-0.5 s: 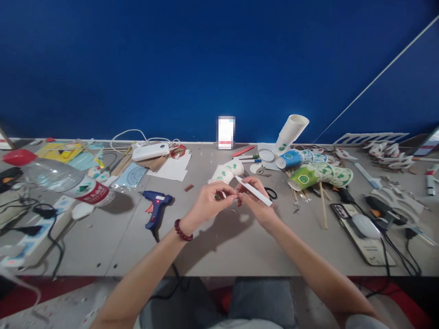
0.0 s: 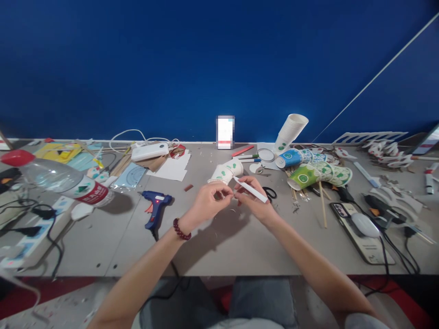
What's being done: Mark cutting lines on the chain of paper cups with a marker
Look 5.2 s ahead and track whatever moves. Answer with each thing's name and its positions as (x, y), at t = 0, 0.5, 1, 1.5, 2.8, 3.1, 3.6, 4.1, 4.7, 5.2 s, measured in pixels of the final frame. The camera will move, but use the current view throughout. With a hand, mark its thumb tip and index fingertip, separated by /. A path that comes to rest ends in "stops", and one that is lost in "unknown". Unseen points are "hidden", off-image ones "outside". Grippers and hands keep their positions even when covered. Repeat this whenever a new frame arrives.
white marker pen: (252, 190) (247, 192) (256, 187) (255, 190) (247, 196) (248, 196) (247, 195) (257, 188) (282, 182) (274, 185)
left hand: (232, 195)/(233, 200) (237, 203)/(238, 208) (211, 193)/(215, 197) (223, 191)/(223, 184) (232, 199)/(233, 202) (232, 200)/(233, 202) (232, 198)/(233, 199) (248, 224)/(240, 232) (246, 280)/(271, 269) (244, 251)/(261, 210)
right hand: (235, 194)/(239, 183) (234, 198)/(237, 184) (241, 189)/(245, 182) (239, 191)/(243, 183) (235, 196)/(236, 189) (235, 197)/(236, 190) (235, 196)/(236, 189) (245, 186)/(248, 183) (270, 173)/(275, 171) (261, 177)/(264, 175)

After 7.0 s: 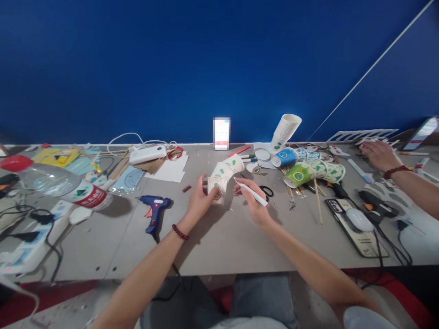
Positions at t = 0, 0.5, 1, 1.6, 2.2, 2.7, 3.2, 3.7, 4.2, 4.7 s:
left hand: (218, 185)/(207, 175) (219, 188)/(219, 181) (222, 194)/(222, 185) (226, 188)/(222, 182) (228, 188)/(224, 180) (229, 192)/(220, 181) stops
right hand: (243, 187)/(235, 182) (239, 194)/(242, 191) (236, 194)/(239, 193) (237, 185)/(236, 183) (232, 189)/(230, 185) (234, 193)/(231, 190) stops

